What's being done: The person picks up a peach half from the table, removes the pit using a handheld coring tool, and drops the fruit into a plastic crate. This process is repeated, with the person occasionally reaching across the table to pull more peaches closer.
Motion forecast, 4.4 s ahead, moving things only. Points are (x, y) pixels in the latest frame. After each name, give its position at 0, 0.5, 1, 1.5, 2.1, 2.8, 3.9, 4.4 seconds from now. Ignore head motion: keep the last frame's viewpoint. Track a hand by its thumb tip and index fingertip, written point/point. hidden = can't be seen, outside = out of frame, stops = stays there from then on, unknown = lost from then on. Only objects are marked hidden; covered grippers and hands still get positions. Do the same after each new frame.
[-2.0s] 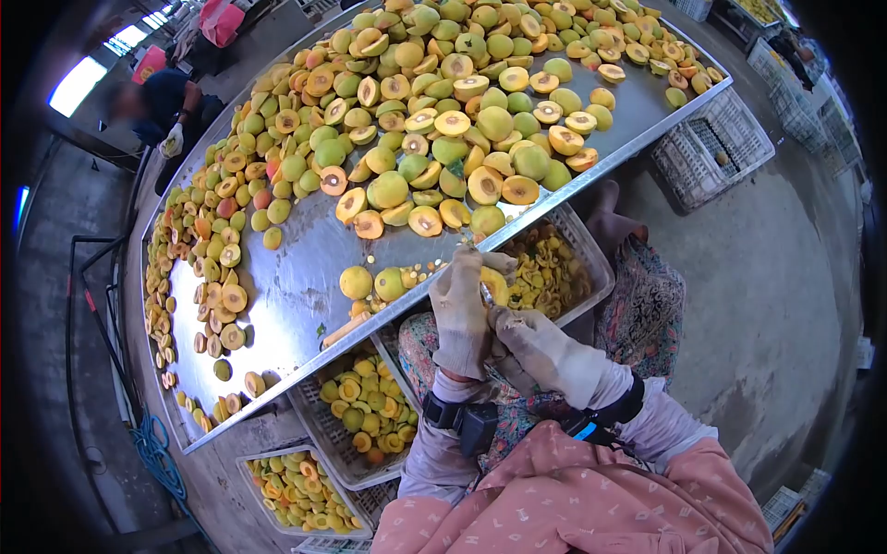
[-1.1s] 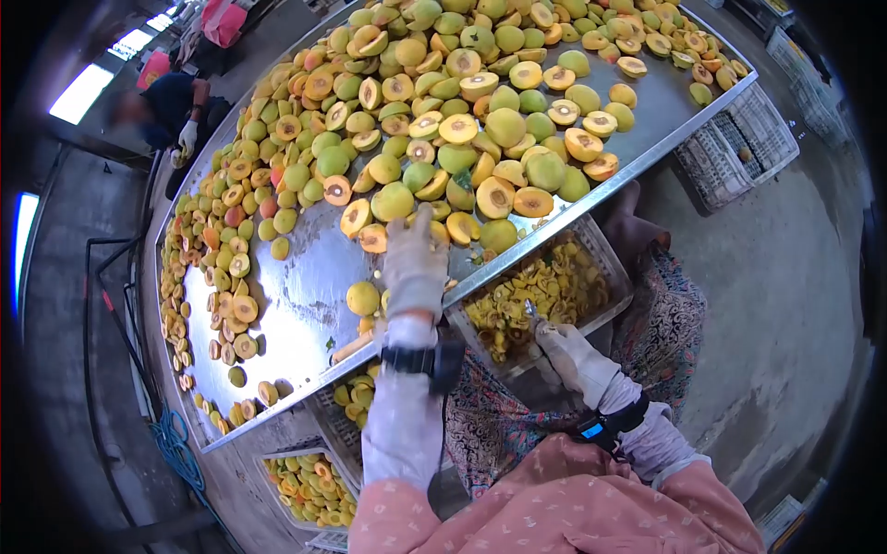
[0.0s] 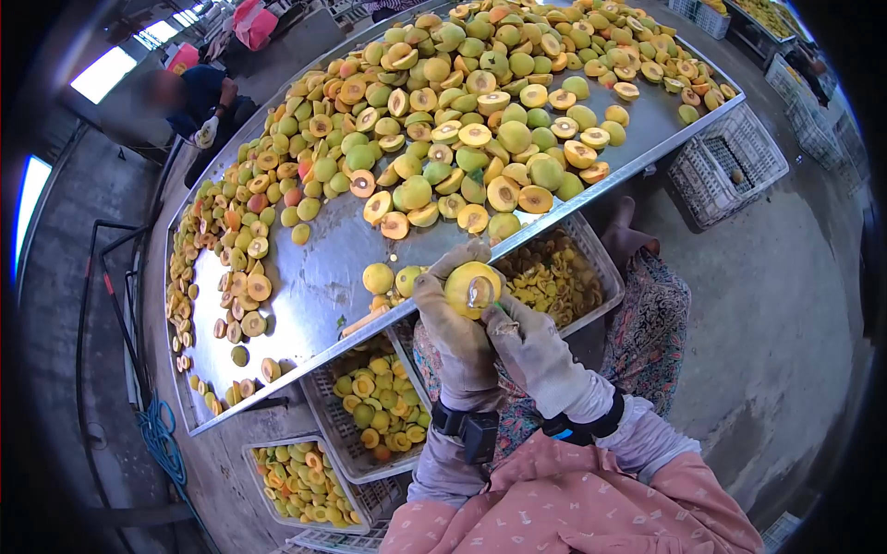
green-handled coring tool: (489, 307) (490, 309) (512, 323) (520, 298) (486, 294) (497, 307) (523, 283) (513, 310)
yellow peach half: (473, 289) (495, 286) (516, 287) hidden hidden hidden hidden hidden
orange-fleshed peach half: (395, 226) (395, 226) (395, 226) (395, 226) (441, 263) (498, 279) (507, 267) (516, 289)
left hand: (421, 280)/(466, 254) (475, 259)/(501, 259) (502, 249)/(533, 266) (359, 285)/(345, 273) (447, 258)/(452, 248) (471, 255)/(501, 244) (522, 264)/(504, 226) (458, 264)/(535, 263)
right hand: (487, 323)/(486, 305) (493, 311)/(495, 344) (523, 295)/(524, 347) (515, 301)/(525, 313) (480, 308)/(484, 306) (490, 324)/(485, 315) (527, 286)/(522, 306) (529, 309)/(524, 340)

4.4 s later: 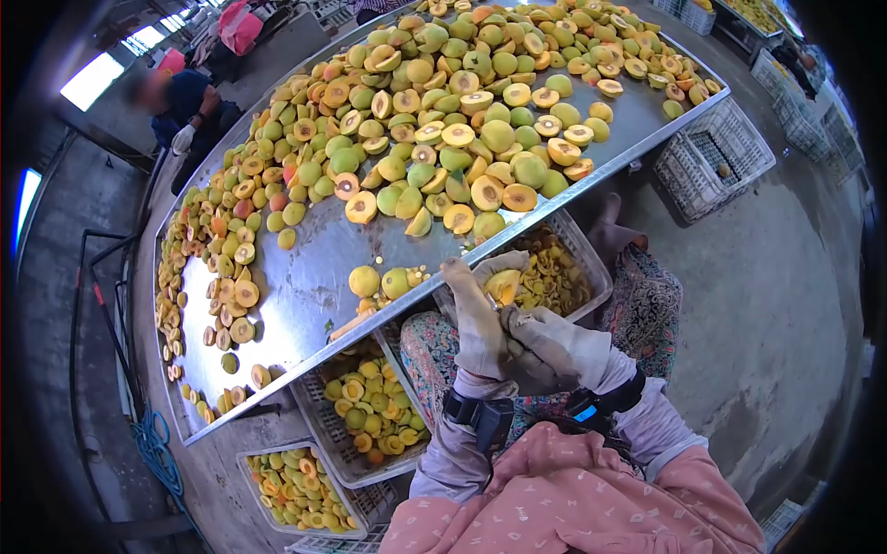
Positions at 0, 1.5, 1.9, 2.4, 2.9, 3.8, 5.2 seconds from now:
green-handled coring tool: (499, 309) (532, 293) (466, 279) (491, 300) (490, 300) (528, 286) (501, 308)
orange-fleshed peach half: (360, 208) (361, 206) (414, 240) (475, 271) (499, 276) (383, 313) hidden
yellow-green peach half: (407, 202) (407, 202) (407, 202) (407, 202) (407, 202) (407, 202) (487, 286)
left hand: (442, 264)/(520, 261) (362, 213)/(340, 214) (418, 250)/(419, 240) (483, 269)/(468, 247) (465, 251)/(489, 255) (396, 302)/(389, 297) (467, 269)/(483, 249)
right hand: (515, 307)/(511, 339) (517, 296)/(518, 303) (471, 306)/(465, 288) (484, 325)/(485, 305) (497, 310)/(503, 350) (522, 293)/(532, 300) (491, 324)/(494, 312)

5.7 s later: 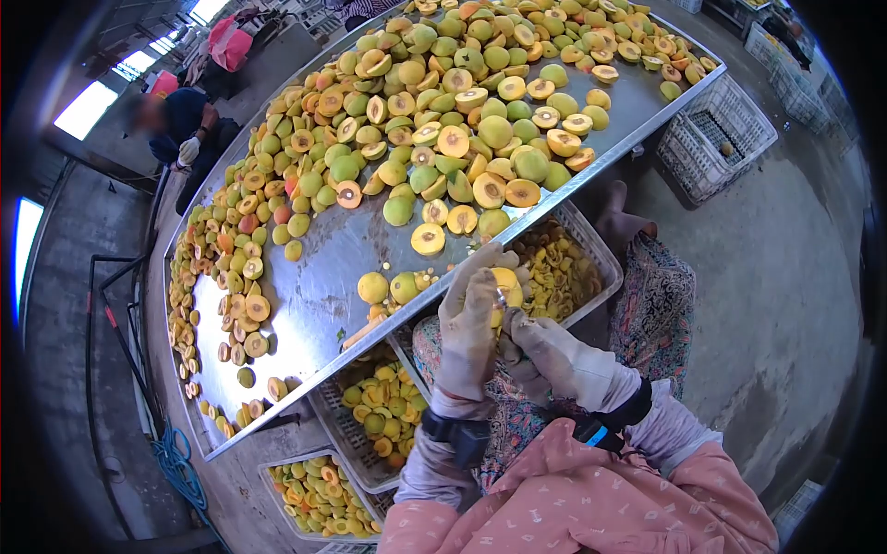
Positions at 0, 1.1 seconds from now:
green-handled coring tool: (504, 307) (539, 299)
left hand: (470, 274)/(489, 251) (418, 251)/(396, 253)
right hand: (510, 318)/(509, 355) (541, 274)/(541, 312)

